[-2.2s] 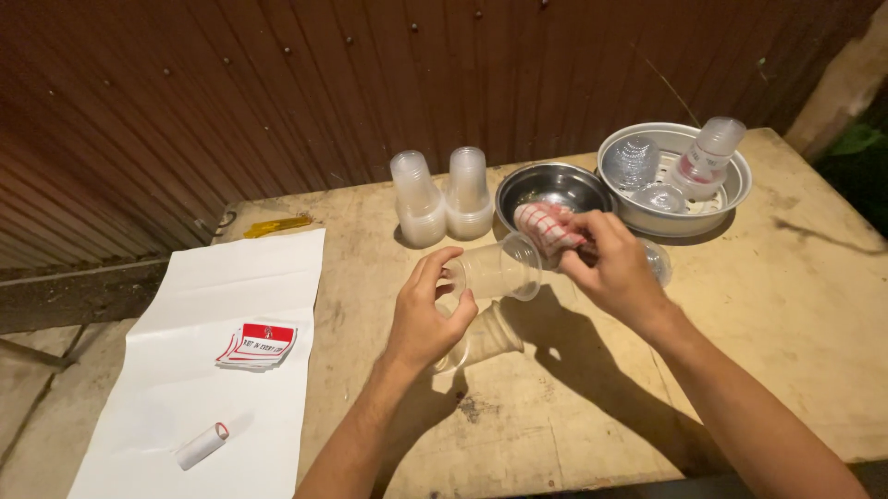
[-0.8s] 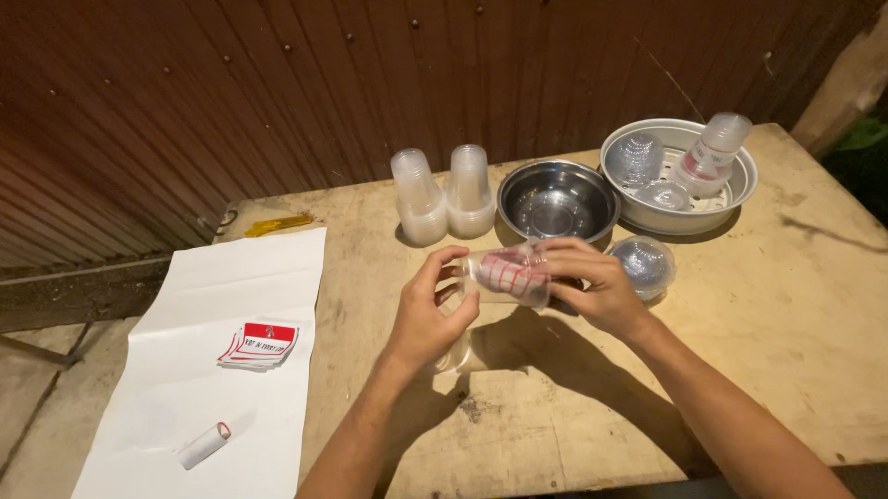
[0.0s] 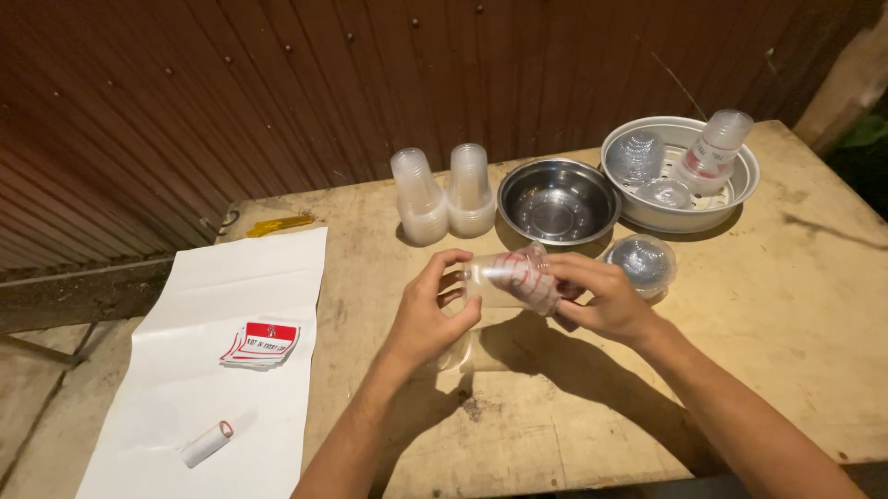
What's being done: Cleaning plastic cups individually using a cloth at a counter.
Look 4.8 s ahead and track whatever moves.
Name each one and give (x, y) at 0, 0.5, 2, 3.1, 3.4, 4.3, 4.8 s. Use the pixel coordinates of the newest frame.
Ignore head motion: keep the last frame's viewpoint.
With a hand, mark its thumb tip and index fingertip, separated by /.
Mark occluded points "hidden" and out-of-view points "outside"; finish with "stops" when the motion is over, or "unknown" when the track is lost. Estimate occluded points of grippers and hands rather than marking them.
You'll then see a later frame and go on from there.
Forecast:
red and white checked cloth: (529, 279) (521, 275) (519, 268) (489, 271) (445, 255) (319, 247) (274, 234)
clear plastic cup: (504, 276) (502, 276) (488, 275) (473, 271) (423, 260) (263, 283) (267, 287)
left hand: (479, 303)/(468, 256) (477, 302)/(467, 255) (464, 302)/(451, 257) (451, 301)/(437, 256) (403, 292)/(383, 250) (255, 319)/(223, 292) (273, 310)/(243, 281)
right hand: (546, 301)/(540, 273) (536, 289)/(530, 270) (534, 276)/(531, 261) (506, 279)/(502, 264) (468, 259)/(461, 245) (339, 251)/(327, 236) (301, 251)/(278, 255)

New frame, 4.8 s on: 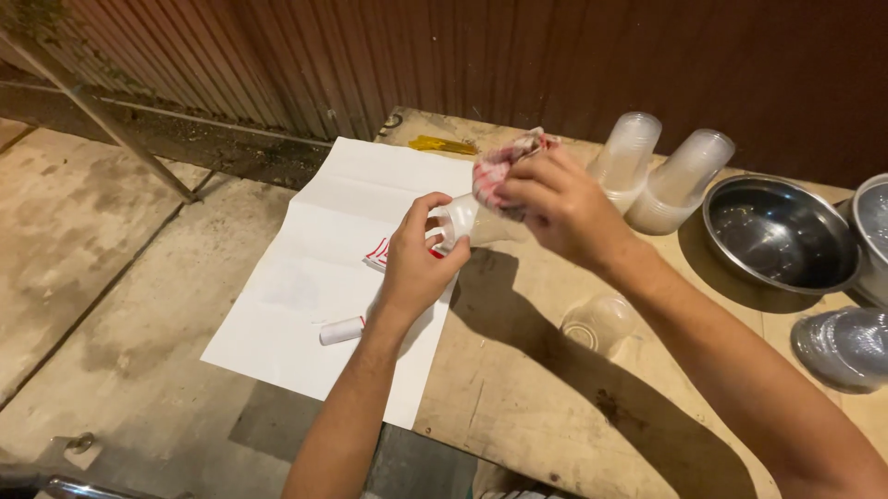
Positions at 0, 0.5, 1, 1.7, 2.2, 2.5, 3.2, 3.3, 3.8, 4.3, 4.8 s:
red and white checked cloth: (505, 169) (516, 233) (508, 161) (533, 211) (522, 171) (531, 219) (521, 169) (520, 166) (564, 212) (725, 250) (815, 303)
clear plastic cup: (469, 219) (477, 222) (488, 225) (486, 229) (496, 232) (482, 233) (496, 232) (497, 232) (511, 239) (647, 259) (726, 299)
left hand: (466, 243)/(449, 204) (472, 244)/(456, 203) (483, 248)/(468, 205) (487, 251)/(476, 207) (489, 253)/(481, 207) (487, 254)/(481, 208) (488, 253)/(478, 208) (487, 252)/(477, 207) (518, 260)/(511, 211) (648, 283)/(654, 232) (725, 326)/(737, 274)
right hand: (519, 196)/(503, 192) (522, 274)/(515, 274) (526, 187)/(509, 190) (534, 251)/(523, 248) (537, 204)/(519, 205) (537, 259)/(524, 261) (539, 196)/(521, 199) (539, 194)/(523, 197) (570, 251)/(554, 252) (716, 286)/(705, 287) (808, 341)/(794, 338)

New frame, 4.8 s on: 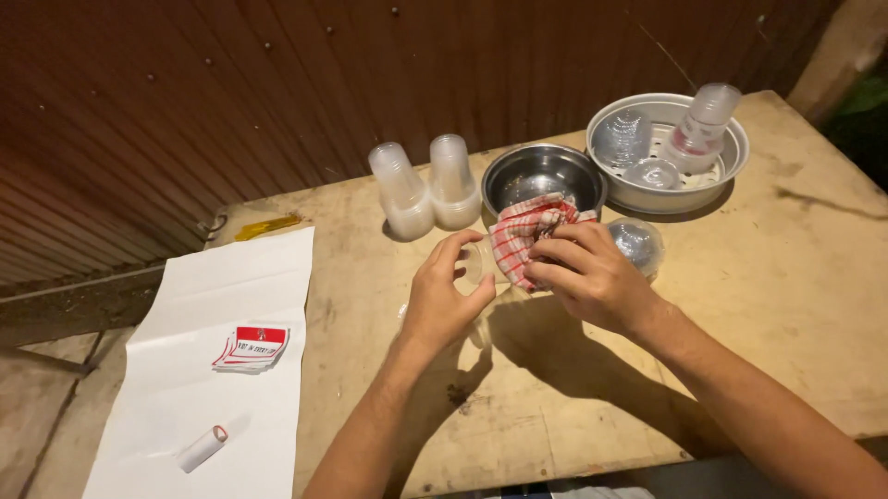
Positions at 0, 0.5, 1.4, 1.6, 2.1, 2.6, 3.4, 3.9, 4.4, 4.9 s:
red and white checked cloth: (531, 236) (590, 212) (571, 220) (568, 231) (568, 229) (563, 234) (559, 236) (555, 243) (564, 230) (551, 239)
clear plastic cup: (481, 261) (494, 241) (506, 256) (507, 254) (505, 255) (504, 251) (502, 256) stops
left hand: (491, 282)/(480, 237) (483, 284)/(456, 241) (509, 305)/(483, 264) (507, 303)/(481, 262) (506, 304)/(481, 263) (507, 300)/(483, 260) (507, 305)/(479, 266) stops
right hand: (543, 267)/(529, 270) (592, 240)/(598, 230) (569, 251)/(575, 245) (565, 265)/(569, 258) (565, 260)/(570, 257) (556, 271)/(564, 264) (555, 273)/(559, 268) (547, 280)/(551, 278) (558, 265)/(564, 260) (544, 275)/(547, 274)

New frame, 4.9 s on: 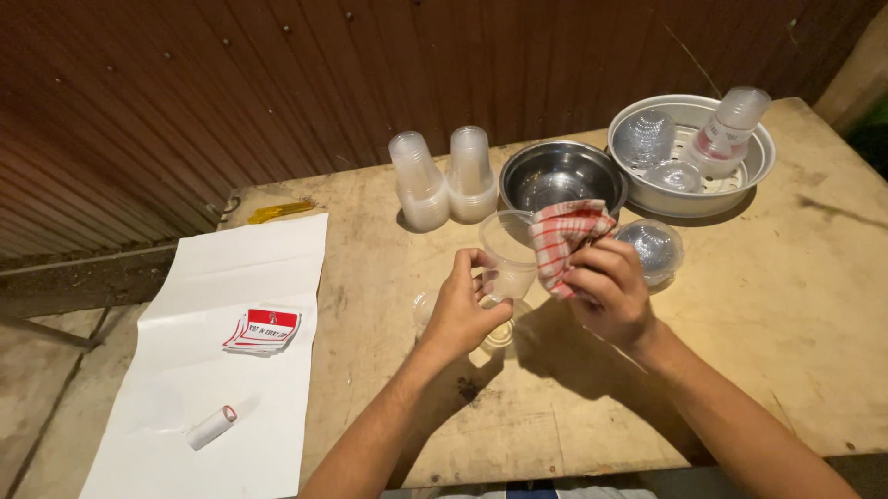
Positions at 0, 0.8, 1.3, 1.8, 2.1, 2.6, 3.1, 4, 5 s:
red and white checked cloth: (568, 240) (554, 249) (563, 224) (556, 236) (550, 237) (553, 249) (547, 245) (476, 273) (497, 254)
clear plastic cup: (509, 255) (499, 256) (499, 252) (493, 259) (494, 271) (494, 273) (491, 279) (430, 299) (448, 339)
left hand: (512, 305)/(487, 263) (507, 307)/(479, 262) (496, 303)/(472, 262) (485, 294)/(477, 243) (489, 294)/(474, 231) (493, 286)/(482, 230) (491, 291)/(480, 236) (438, 312)/(431, 258) (472, 292)/(468, 251)
right hand: (559, 276)/(562, 275) (547, 283)/(548, 286) (561, 256)/(564, 253) (552, 270)/(549, 272) (555, 269)/(552, 268) (560, 281)/(551, 278) (545, 281)/(546, 272) (487, 302)/(479, 303) (512, 287)/(499, 280)

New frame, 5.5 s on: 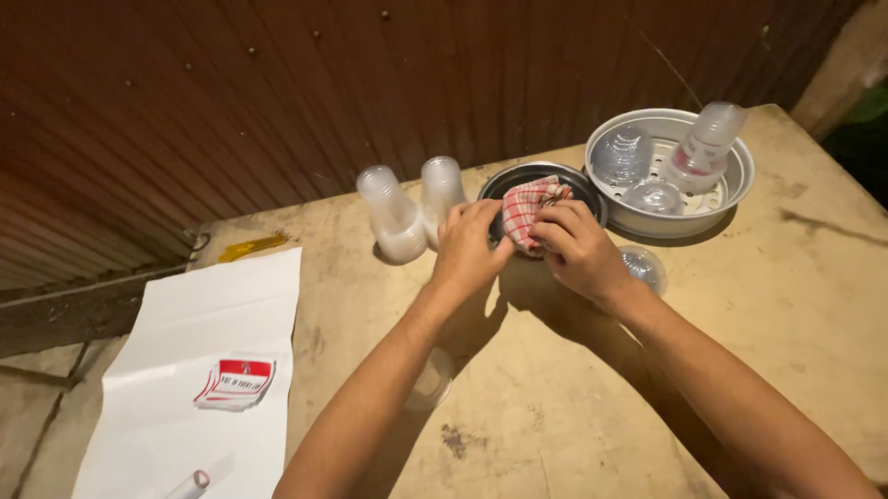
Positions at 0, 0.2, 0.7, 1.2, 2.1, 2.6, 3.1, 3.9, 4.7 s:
red and white checked cloth: (531, 209) (539, 196) (537, 196) (530, 227) (553, 222) stops
clear plastic cup: (431, 377) (431, 377) (431, 377) (431, 377) (431, 377) (428, 362) (402, 360) (320, 313) hidden
clear plastic cup: (431, 381) (431, 381) (431, 381) (431, 381) (431, 381) (433, 362) (409, 361) (325, 316) hidden
left hand: (508, 242)/(504, 204) (517, 226)/(511, 194) (521, 221)/(513, 195) (523, 235)/(519, 222) (465, 341)/(460, 296) (436, 368)/(433, 324) (411, 364)/(407, 321) (329, 313)/(317, 278) (344, 306)/(326, 275)
right hand: (546, 234)/(532, 232) (552, 224)/(534, 212) (548, 225)/(538, 210) (542, 246)/(535, 228) (507, 312)/(488, 283) (473, 343)/(456, 317) (448, 349)/(429, 327) (361, 304)/(344, 285) (369, 303)/(358, 282)

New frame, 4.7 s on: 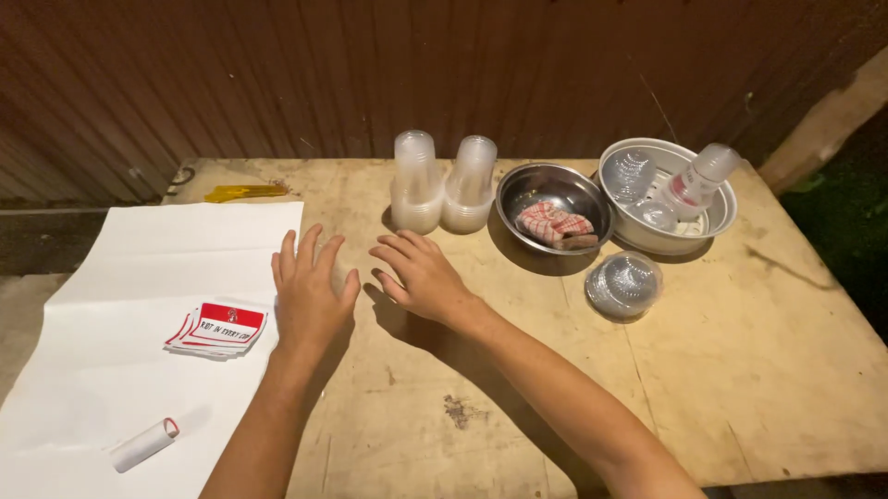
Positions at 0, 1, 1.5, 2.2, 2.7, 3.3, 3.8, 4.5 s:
clear plastic cup: (473, 168) (473, 168) (473, 168) (473, 168) (483, 168) (492, 132) (479, 176) (480, 216)
left hand: (354, 273)/(340, 239) (477, 314)/(477, 282) (488, 269)/(487, 239) (481, 181)/(478, 147) (484, 176)/(481, 146) (486, 150)/(482, 99) (467, 201)/(456, 159) (470, 245)/(458, 203)
right hand: (377, 275)/(370, 252) (504, 310)/(496, 283) (513, 272)/(507, 244) (500, 184)/(499, 158) (498, 185)/(498, 158) (513, 175)/(511, 142) (519, 189)/(514, 156) (523, 237)/(515, 205)

